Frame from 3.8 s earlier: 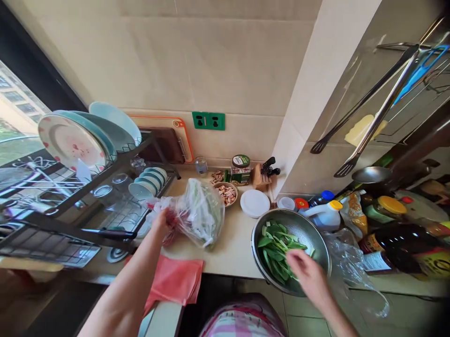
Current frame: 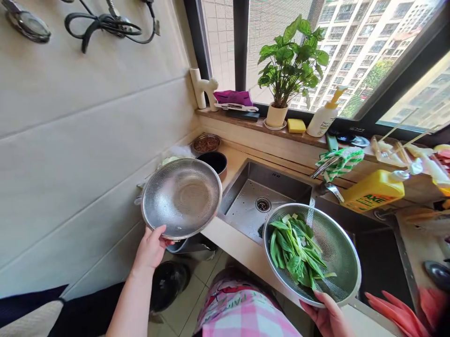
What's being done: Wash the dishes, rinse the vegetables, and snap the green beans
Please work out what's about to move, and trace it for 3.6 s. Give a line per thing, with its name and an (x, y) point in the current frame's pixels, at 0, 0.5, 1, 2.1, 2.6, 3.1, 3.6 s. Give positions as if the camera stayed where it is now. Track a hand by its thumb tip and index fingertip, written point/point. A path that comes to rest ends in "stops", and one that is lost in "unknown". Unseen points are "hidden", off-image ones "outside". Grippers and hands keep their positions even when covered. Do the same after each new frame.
steel colander: (311, 255) (304, 241) (296, 226) (184, 186) (184, 178) (180, 178) (198, 169)
leafy green vegetables: (297, 251) (289, 239) (280, 225) (187, 201) (183, 200) (187, 202) (186, 205)
large perforated steel basin: (181, 198) (258, 247) (243, 240) stops
left hand: (171, 227)/(166, 220) (232, 250)/(232, 239) (203, 235)/(202, 230) (179, 205)/(189, 199) (172, 205)/(182, 201) (185, 203)/(188, 199) (174, 205)/(174, 203)

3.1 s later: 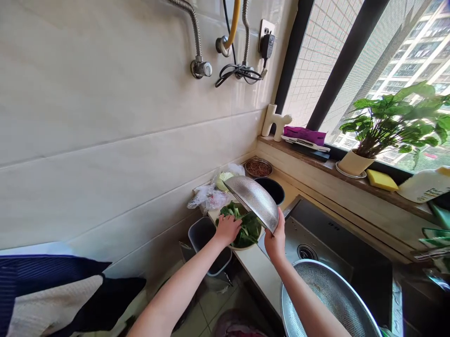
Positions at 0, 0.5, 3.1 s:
steel colander: (253, 202) (267, 197) (314, 266)
beige plastic strainer basket: (241, 232) (241, 232) (341, 233)
left hand: (240, 226)/(242, 222) (232, 225)/(231, 223) (327, 241)/(311, 221)
right hand: (269, 227)/(278, 208) (281, 223)/(291, 210) (365, 276)/(359, 273)

